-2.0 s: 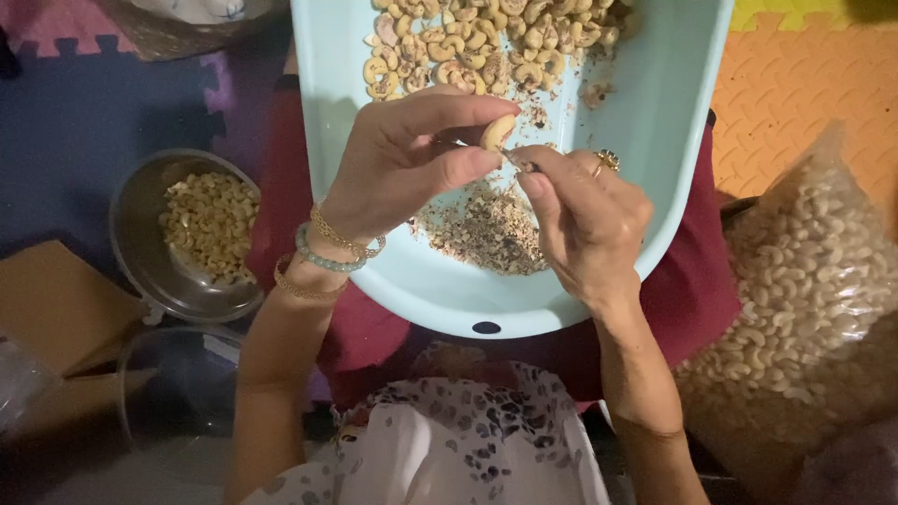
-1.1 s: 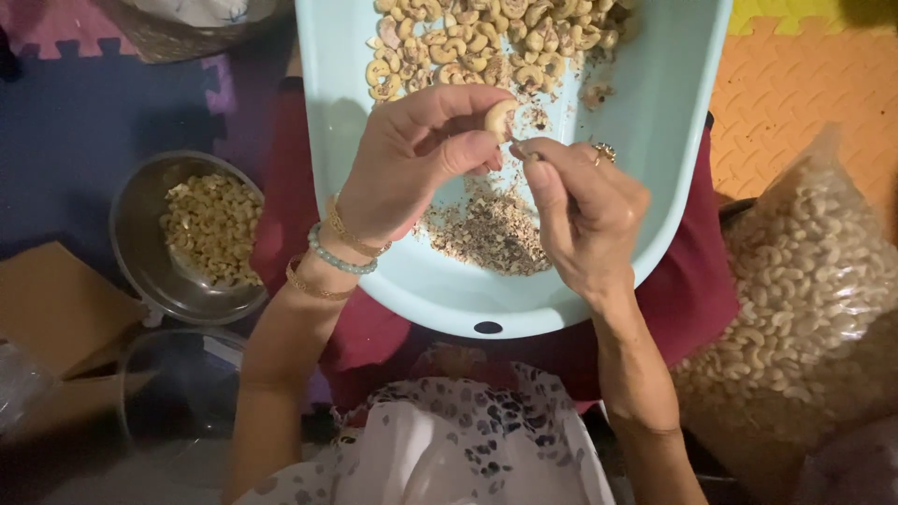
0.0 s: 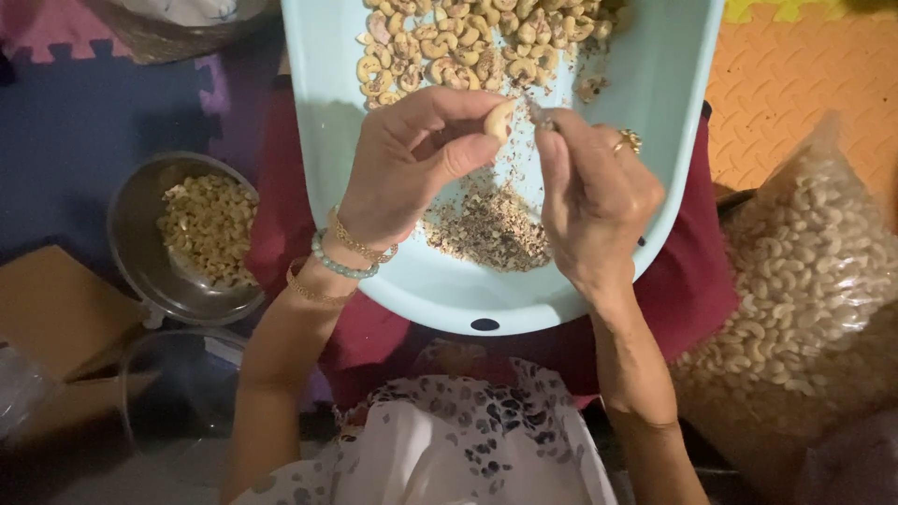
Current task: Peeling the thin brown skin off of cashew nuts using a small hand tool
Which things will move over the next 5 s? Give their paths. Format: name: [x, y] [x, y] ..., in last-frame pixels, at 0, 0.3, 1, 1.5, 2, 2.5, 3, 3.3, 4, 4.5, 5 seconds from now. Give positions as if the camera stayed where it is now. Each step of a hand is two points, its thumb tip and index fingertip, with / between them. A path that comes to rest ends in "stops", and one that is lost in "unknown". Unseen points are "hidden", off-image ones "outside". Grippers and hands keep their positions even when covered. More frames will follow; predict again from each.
small black-handled peeling knife: [540, 121] [519, 134] [519, 140] [520, 135] [524, 136] [515, 147] [517, 141] [555, 128] [538, 126] [514, 146] [517, 139]
left hand: [493, 155]/[497, 106] [494, 151]/[495, 103] [488, 139]/[504, 102] [486, 141]/[499, 109] [487, 142]/[502, 107] [480, 140]/[501, 104] [477, 145]/[500, 113] [482, 137]/[506, 110] [490, 149]/[497, 118] [480, 143]/[480, 103] [485, 139]/[483, 113]
right hand: [547, 127]/[540, 115] [526, 147]/[517, 138] [523, 152]/[509, 145] [527, 138]/[526, 123] [528, 146]/[525, 128] [519, 157]/[510, 145] [527, 143]/[527, 127] [524, 146]/[546, 105] [559, 143]/[533, 126] [516, 161]/[501, 150] [518, 146]/[516, 134]

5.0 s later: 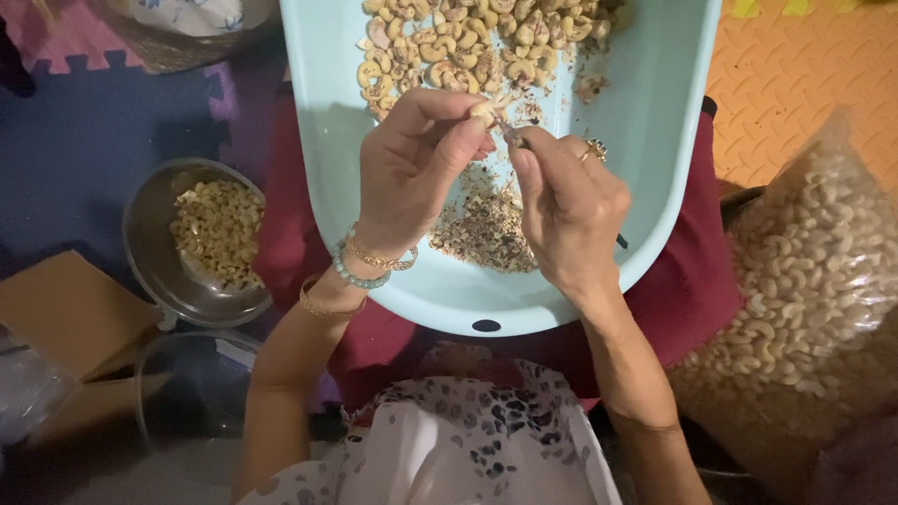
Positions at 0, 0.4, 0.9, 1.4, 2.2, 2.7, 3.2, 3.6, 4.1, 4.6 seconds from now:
small black-handled peeling knife: [515, 137] [536, 121] [518, 136] [518, 134] [510, 132] [521, 121] [506, 136] [509, 135] [517, 133] [512, 128]
left hand: [481, 139]/[478, 112] [480, 137]/[483, 113] [488, 135]/[482, 114] [472, 125]/[478, 100] [476, 132]/[480, 112] [478, 135]/[487, 104] [468, 125]/[478, 100] [473, 128]/[483, 103] stops
right hand: [516, 145]/[514, 133] [539, 132]/[541, 108] [520, 139]/[519, 127] [520, 147]/[510, 132] [514, 140]/[511, 125] [523, 142]/[518, 110] [509, 150]/[507, 120] [513, 148]/[511, 121] [523, 142]/[515, 121] [521, 132]/[519, 108]

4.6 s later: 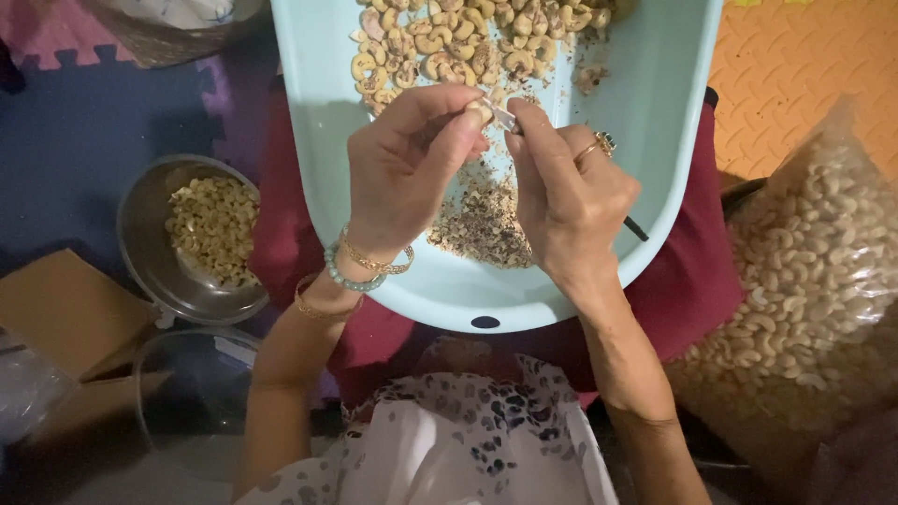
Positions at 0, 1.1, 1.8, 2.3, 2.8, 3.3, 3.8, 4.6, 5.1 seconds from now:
small black-handled peeling knife: [509, 123] [526, 115] [540, 102] [534, 122] [527, 127] [532, 125] [579, 116] [674, 97] [662, 99]
pale cashew nut: [480, 112] [504, 76] [511, 101] [513, 103] [504, 109] [514, 114] [316, 105] hidden hidden
left hand: [475, 128]/[478, 102] [484, 101]/[500, 81] [491, 117]/[508, 108] [493, 116]/[510, 100] [487, 116]/[504, 101] [494, 127]/[512, 115] [316, 117]/[290, 89] [198, 91]/[206, 91] [476, 31]/[477, 30]
right hand: [519, 128]/[517, 103] [543, 133]/[525, 108] [555, 120]/[538, 93] [545, 134]/[530, 113] [540, 139]/[523, 121] [545, 137]/[531, 113] [650, 115]/[619, 98] [670, 118]/[637, 91] [662, 118]/[626, 94]

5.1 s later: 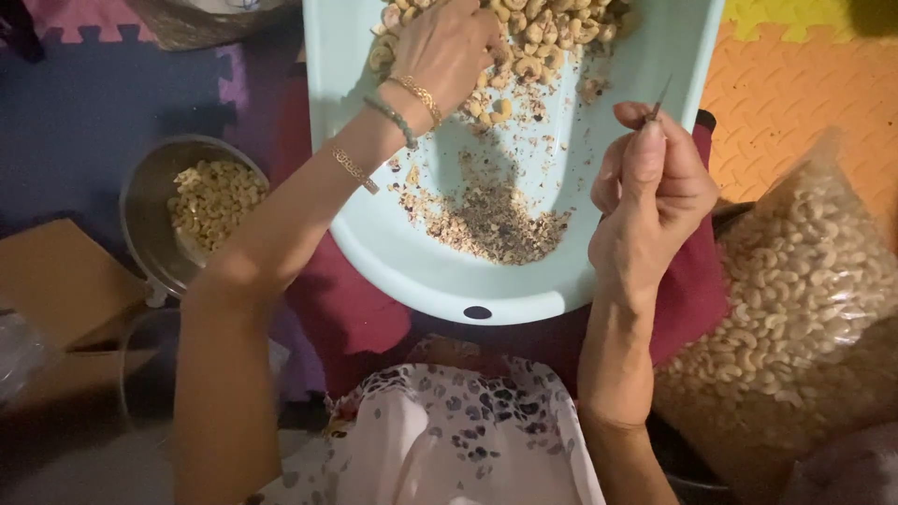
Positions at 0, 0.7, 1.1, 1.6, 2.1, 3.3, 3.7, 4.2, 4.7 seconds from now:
small black-handled peeling knife: [652, 115] [603, 103] [606, 126] [592, 132] [548, 121] [534, 132] [537, 121] [532, 116] [529, 121]
cashew nut with brown skin patches: hidden [518, 71] [549, 125] [537, 120] [524, 111] [521, 99] [520, 94] [514, 99] [509, 103]
left hand: [485, 48]/[487, 48] [512, 76]/[515, 69] [537, 149]/[559, 101] [535, 151]/[545, 94] [522, 130]/[528, 80] [507, 126]/[512, 95] [507, 119]/[511, 90] [503, 118]/[507, 87] [495, 120]/[503, 90]
right hand: [652, 131]/[621, 109] [578, 131]/[583, 95] [555, 141]/[567, 124] [549, 149]/[558, 123] [547, 141]/[536, 109] [535, 145]/[535, 122] [538, 133]/[540, 109] [534, 127]/[534, 103] [532, 134]/[519, 112]

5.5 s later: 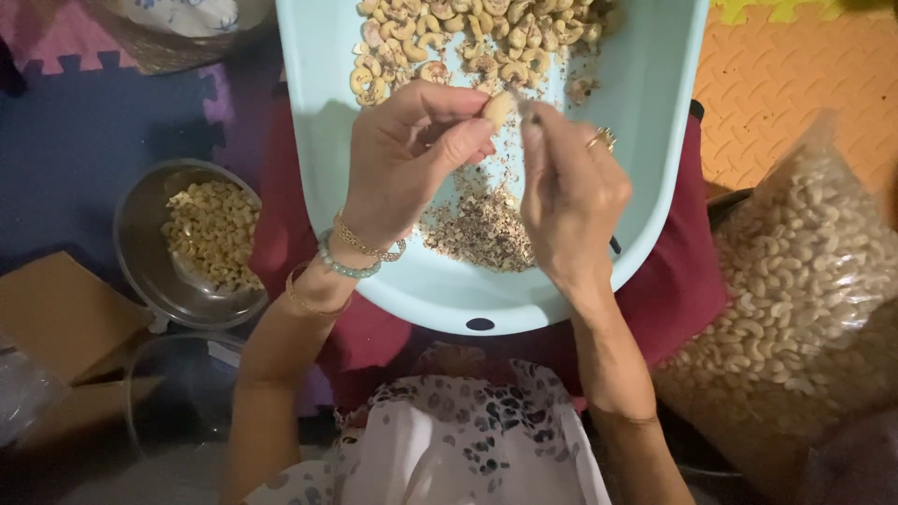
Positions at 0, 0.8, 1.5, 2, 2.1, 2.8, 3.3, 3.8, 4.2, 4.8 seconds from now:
small black-handled peeling knife: [529, 112] [518, 135] [504, 144] [521, 124] [522, 124] [514, 134] [515, 152] [506, 161] [502, 159] [519, 154]
cashew nut with brown skin patches: [498, 109] [485, 107] [487, 118] [494, 122] [496, 123] [490, 122] [488, 138] [486, 132] [482, 132] [483, 121]
left hand: [487, 137]/[486, 108] [464, 110]/[481, 85] [465, 123]/[483, 95] [474, 127]/[491, 101] [475, 125]/[493, 95] [485, 148]/[492, 97] [479, 170]/[502, 113] [477, 163]/[497, 115] [475, 164]/[489, 112] [473, 152]/[493, 94]
right hand: [529, 125]/[524, 105] [518, 150]/[514, 123] [510, 157]/[503, 136] [531, 134]/[528, 107] [529, 135]/[530, 109] [516, 150]/[512, 127] [520, 171]/[504, 154] [509, 180]/[496, 163] [506, 169]/[495, 152] [523, 162]/[508, 151]

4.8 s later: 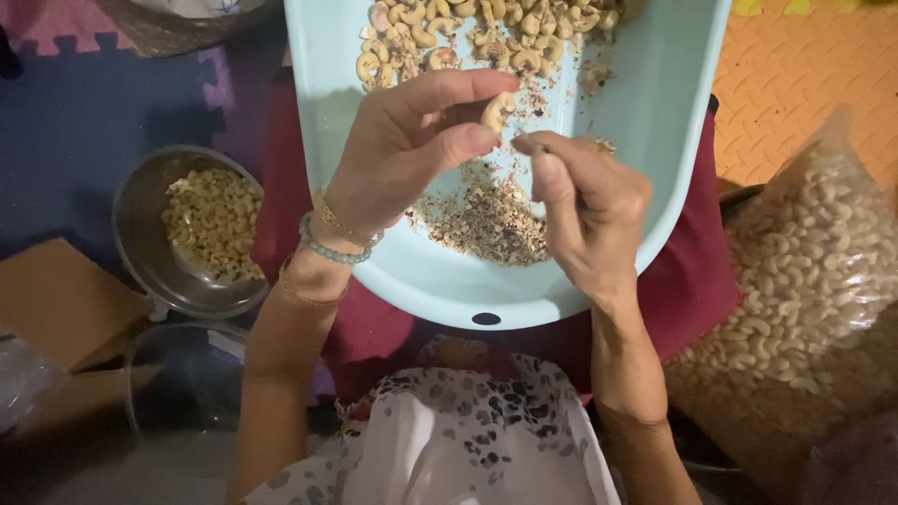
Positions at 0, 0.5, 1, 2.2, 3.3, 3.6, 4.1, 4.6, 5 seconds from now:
small black-handled peeling knife: [532, 147] [517, 150] [519, 143] [522, 130] [546, 124] [522, 132] [515, 143] [517, 132] [522, 142]
right hand: [535, 156]/[520, 144] [523, 165]/[507, 153] [522, 150]/[522, 133] [532, 134]/[530, 115] [546, 131]/[535, 118] [528, 146]/[517, 134] [523, 154]/[512, 141] [527, 136]/[524, 122] [528, 153]/[516, 139]

